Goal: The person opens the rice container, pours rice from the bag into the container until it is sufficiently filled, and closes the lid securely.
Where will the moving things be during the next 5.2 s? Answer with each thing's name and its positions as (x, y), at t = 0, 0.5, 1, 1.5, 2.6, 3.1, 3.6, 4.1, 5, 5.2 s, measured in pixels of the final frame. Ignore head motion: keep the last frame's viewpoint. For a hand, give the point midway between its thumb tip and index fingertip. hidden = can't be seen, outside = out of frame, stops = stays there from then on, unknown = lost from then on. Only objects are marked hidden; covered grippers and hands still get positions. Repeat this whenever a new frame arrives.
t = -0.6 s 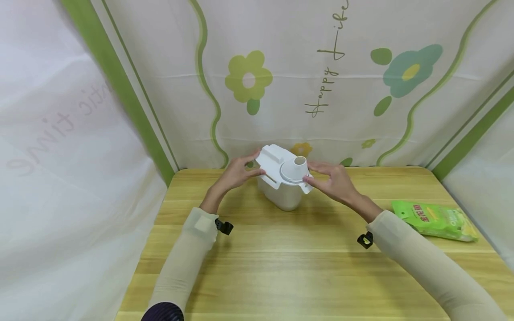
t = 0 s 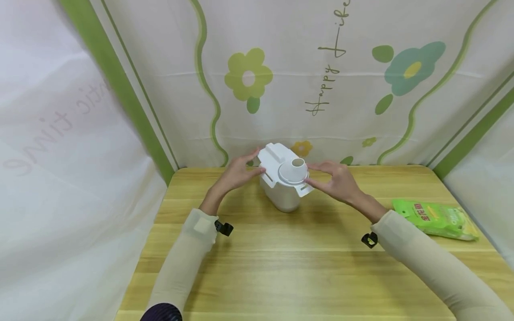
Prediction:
left hand: (262, 159) (274, 164) (277, 170) stops
right hand: (308, 174) (305, 165) (299, 170) (298, 174) (291, 178) (294, 179) (301, 171) stops

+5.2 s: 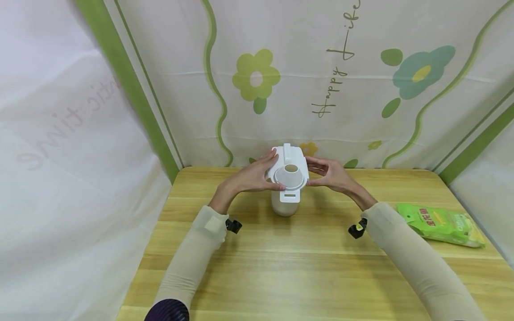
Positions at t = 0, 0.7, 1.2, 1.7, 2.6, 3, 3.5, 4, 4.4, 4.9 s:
right hand: (306, 171) (309, 170) (310, 170) (310, 170) (311, 172) (309, 176) (302, 184) (298, 187) (295, 188) (293, 188)

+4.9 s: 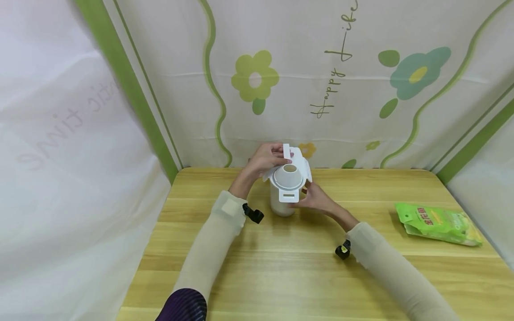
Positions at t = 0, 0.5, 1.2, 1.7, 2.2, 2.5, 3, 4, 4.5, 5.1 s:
white lid with spout: (288, 171) (287, 171) (288, 169) (281, 167) (261, 164) (249, 163) (233, 168) (219, 181) (216, 185) (215, 191)
left hand: (291, 155) (291, 156) (289, 151) (279, 146) (259, 143) (245, 142) (230, 148) (218, 165) (215, 170) (216, 175)

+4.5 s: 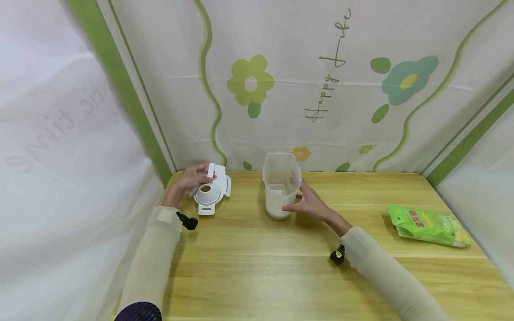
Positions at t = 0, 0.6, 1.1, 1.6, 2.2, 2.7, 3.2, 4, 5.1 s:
left hand: (211, 173) (211, 178) (210, 179) (211, 181) (210, 175) (215, 163) (231, 162) (256, 166) (274, 169)
right hand: (287, 190) (287, 189) (288, 189) (287, 189) (287, 190) (294, 192) (302, 193) (318, 193) (350, 196)

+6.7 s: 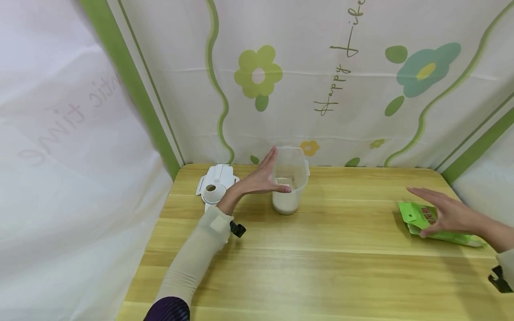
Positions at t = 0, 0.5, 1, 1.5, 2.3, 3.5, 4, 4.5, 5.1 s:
green rice bag: (434, 223) (434, 223) (434, 223) (434, 223) (438, 223) (435, 219) (423, 210) (409, 198) (394, 187)
right hand: (417, 214) (424, 219) (432, 222) (438, 224) (444, 229) (439, 224) (426, 217) (411, 206) (395, 193)

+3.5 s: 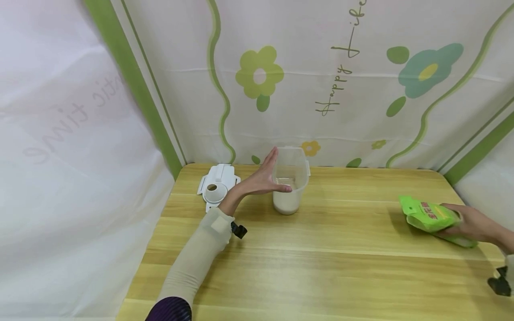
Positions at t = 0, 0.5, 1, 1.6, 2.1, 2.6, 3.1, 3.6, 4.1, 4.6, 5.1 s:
green rice bag: (435, 220) (423, 211) (409, 199) (394, 187) (381, 179) (367, 172) (352, 166) (341, 162) (331, 158) (324, 156) (320, 154)
right hand: (441, 226) (427, 218) (412, 207) (396, 194) (384, 185) (370, 176) (358, 172) (349, 167) (340, 162) (337, 160) (334, 156)

